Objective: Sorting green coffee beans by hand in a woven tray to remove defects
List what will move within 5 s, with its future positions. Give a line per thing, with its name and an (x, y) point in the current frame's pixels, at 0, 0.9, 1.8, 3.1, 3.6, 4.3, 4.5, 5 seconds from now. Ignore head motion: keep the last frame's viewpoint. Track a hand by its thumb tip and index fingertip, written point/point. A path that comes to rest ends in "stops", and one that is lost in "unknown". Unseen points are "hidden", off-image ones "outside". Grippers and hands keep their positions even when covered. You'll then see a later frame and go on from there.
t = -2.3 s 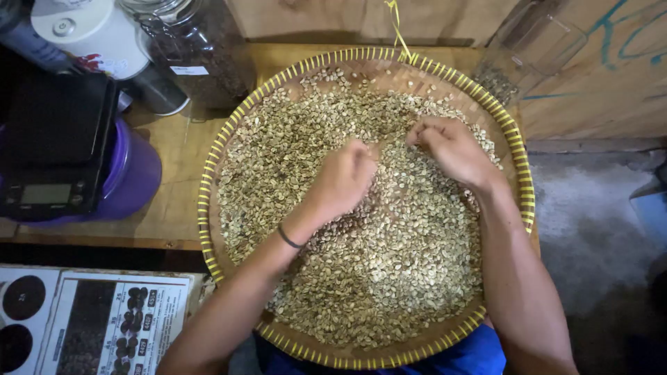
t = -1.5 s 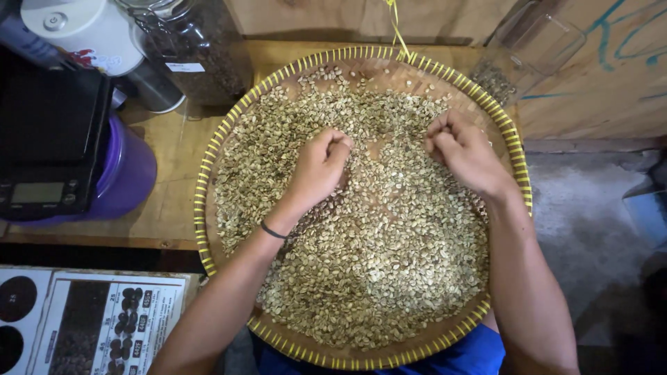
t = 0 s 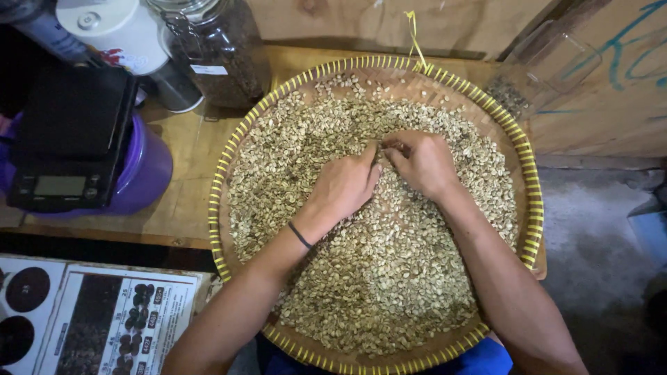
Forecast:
left hand: (376, 175)/(378, 152) (341, 147)/(354, 134) (332, 124)/(344, 138) (357, 159)/(353, 158) (366, 199)/(367, 199) (360, 201)/(362, 200) (369, 206)/(369, 203) (362, 201)/(362, 201)
right hand: (387, 157)/(380, 147) (393, 156)/(390, 153) (386, 151)/(377, 140) (379, 167)/(382, 165) (416, 148)/(398, 143) (379, 205)/(375, 201) (389, 193)/(389, 192) (388, 206)/(383, 203)

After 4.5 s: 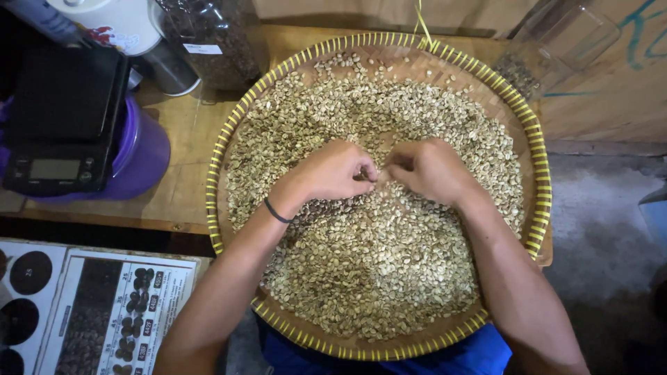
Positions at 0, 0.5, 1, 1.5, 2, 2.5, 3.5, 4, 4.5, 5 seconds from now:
left hand: (367, 190)/(368, 187) (361, 185)/(360, 186) (353, 176)/(351, 176) (355, 173)/(357, 170) (360, 174)/(356, 175) (361, 177)/(356, 176) (336, 124)/(338, 121) (339, 156)/(348, 157) (349, 171)/(352, 171) (342, 170)/(349, 167)
right hand: (389, 177)/(388, 175) (388, 190)/(382, 187) (382, 177)/(377, 173) (391, 178)/(385, 173) (386, 177)/(378, 169) (379, 181)/(381, 176) (383, 147)/(376, 152) (361, 168)/(348, 159) (397, 136)/(387, 129) (392, 159)/(389, 157)

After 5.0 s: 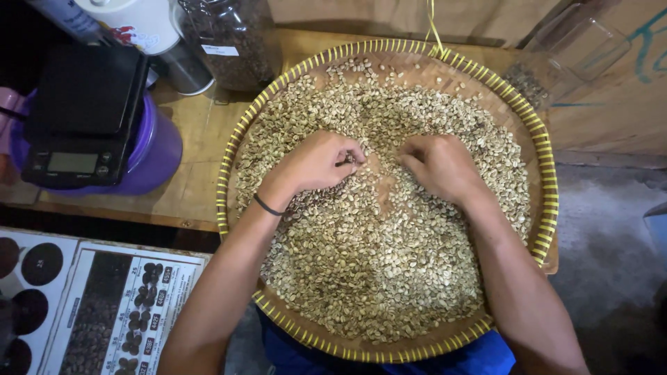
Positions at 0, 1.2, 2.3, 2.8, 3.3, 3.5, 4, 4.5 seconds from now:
left hand: (351, 172)/(358, 170) (343, 127)/(345, 126) (370, 220)/(374, 220) (362, 184)/(359, 177) (356, 180)/(351, 175) (356, 178)/(352, 175) stops
right hand: (401, 163)/(398, 161) (393, 166)/(377, 166) (413, 166)/(403, 163) (394, 171)/(399, 168) (414, 178)/(409, 167) (416, 191)/(412, 185) (426, 192)/(420, 186) (424, 194)/(417, 190)

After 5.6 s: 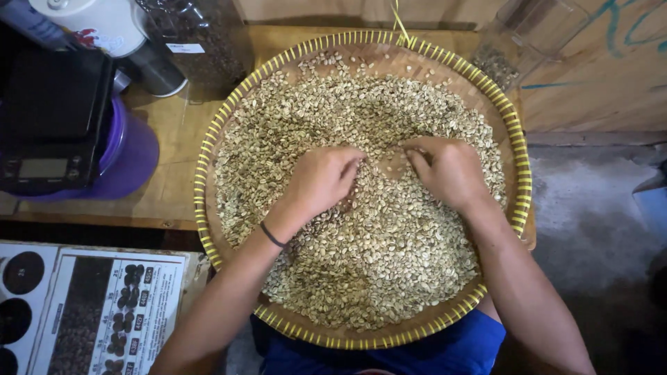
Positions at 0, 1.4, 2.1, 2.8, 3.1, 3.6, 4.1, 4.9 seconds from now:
left hand: (357, 169)/(367, 165) (357, 165)/(364, 164) (354, 155)/(351, 155) (340, 139)/(349, 133) (355, 166)/(361, 163) (324, 125)/(333, 134) (345, 154)/(350, 153) (340, 155)/(342, 151)
right hand: (407, 163)/(400, 153) (378, 163)/(370, 154) (371, 155)/(364, 147) (369, 165)/(371, 159) (398, 118)/(393, 120) (389, 127)/(393, 123) (368, 149)/(356, 137) (389, 142)/(383, 124)

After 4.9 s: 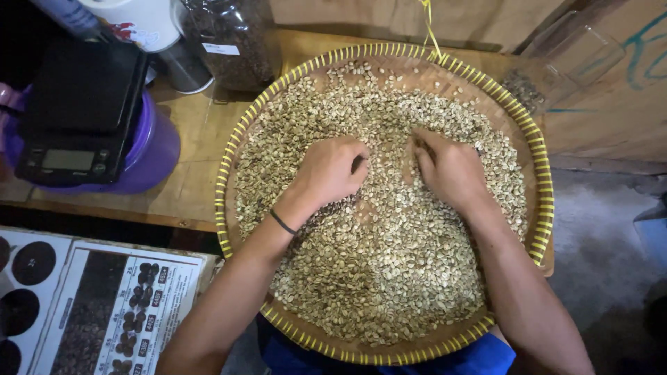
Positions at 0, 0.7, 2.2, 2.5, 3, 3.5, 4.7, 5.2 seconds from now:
green coffee beans: (379, 206) (378, 207) (380, 208) (380, 208) (380, 208) (381, 208) (391, 217) (382, 208)
left hand: (365, 168)/(366, 163) (372, 162)/(383, 159) (360, 136)/(375, 144) (371, 159)/(379, 162) (369, 178)/(370, 183) (383, 178)/(385, 174) (451, 189)/(442, 135) (408, 185)/(392, 139)
right hand: (415, 159)/(410, 139) (408, 177)/(401, 168) (405, 189)/(401, 186) (410, 193)/(407, 189) (441, 169)/(426, 172) (423, 194)/(422, 193) (403, 151)/(383, 167) (511, 70)/(506, 92)

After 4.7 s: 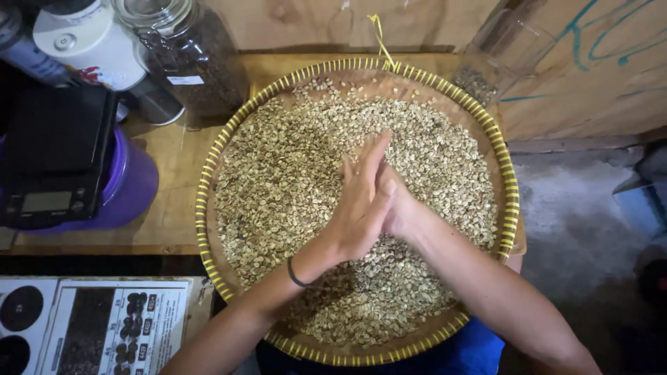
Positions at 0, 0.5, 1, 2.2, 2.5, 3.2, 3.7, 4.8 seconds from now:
left hand: (395, 179)/(391, 133) (374, 183)/(355, 143) (374, 183)/(355, 148) (343, 151)/(358, 133) (348, 162)/(349, 134) (341, 149)/(342, 140) (346, 144)/(345, 145) (353, 152)/(365, 150)
right hand: (364, 152)/(349, 170) (451, 67)/(451, 87) (506, 36)/(494, 24) (301, 238)/(317, 198) (360, 239)/(337, 219) (379, 143)/(375, 138) (376, 151)/(367, 142) (387, 171)/(383, 167)

